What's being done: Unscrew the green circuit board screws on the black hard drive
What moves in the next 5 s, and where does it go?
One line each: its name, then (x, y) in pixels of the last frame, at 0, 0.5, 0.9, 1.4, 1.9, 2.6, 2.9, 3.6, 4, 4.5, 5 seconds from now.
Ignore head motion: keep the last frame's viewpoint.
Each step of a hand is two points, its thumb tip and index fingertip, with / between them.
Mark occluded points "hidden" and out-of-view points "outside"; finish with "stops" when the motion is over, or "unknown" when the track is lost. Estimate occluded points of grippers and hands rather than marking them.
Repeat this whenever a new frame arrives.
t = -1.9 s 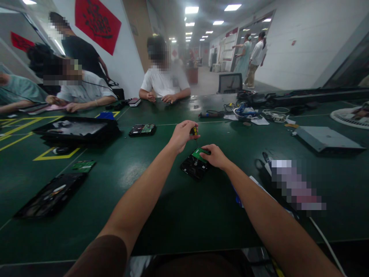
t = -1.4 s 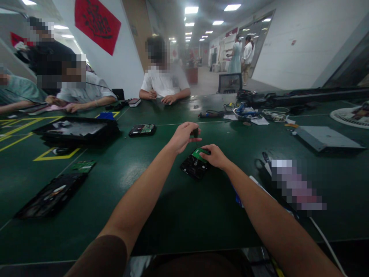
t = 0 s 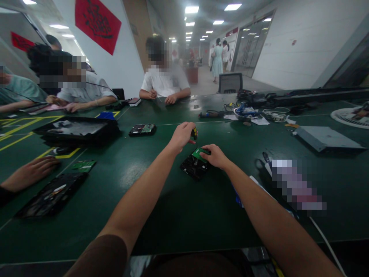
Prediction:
left hand: (196, 124)/(196, 128) (197, 125)/(198, 129) (196, 124)/(199, 129) (200, 126)/(201, 132) (196, 124)/(200, 123) (199, 129)/(200, 123) (198, 127)/(199, 123) (197, 127)/(199, 122) (199, 128)/(198, 121) (202, 127)/(198, 125) (194, 125)/(198, 120)

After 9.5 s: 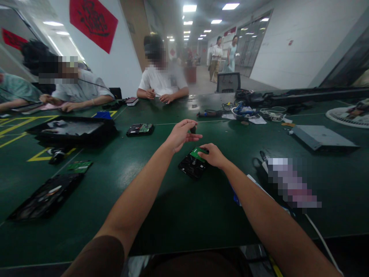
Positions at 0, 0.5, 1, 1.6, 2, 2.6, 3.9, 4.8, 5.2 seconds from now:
left hand: (195, 123)/(196, 124) (197, 122)/(196, 127) (196, 121)/(196, 128) (193, 124)/(196, 130) (192, 125)/(194, 132) (194, 123)/(194, 130) (194, 125)/(196, 129) stops

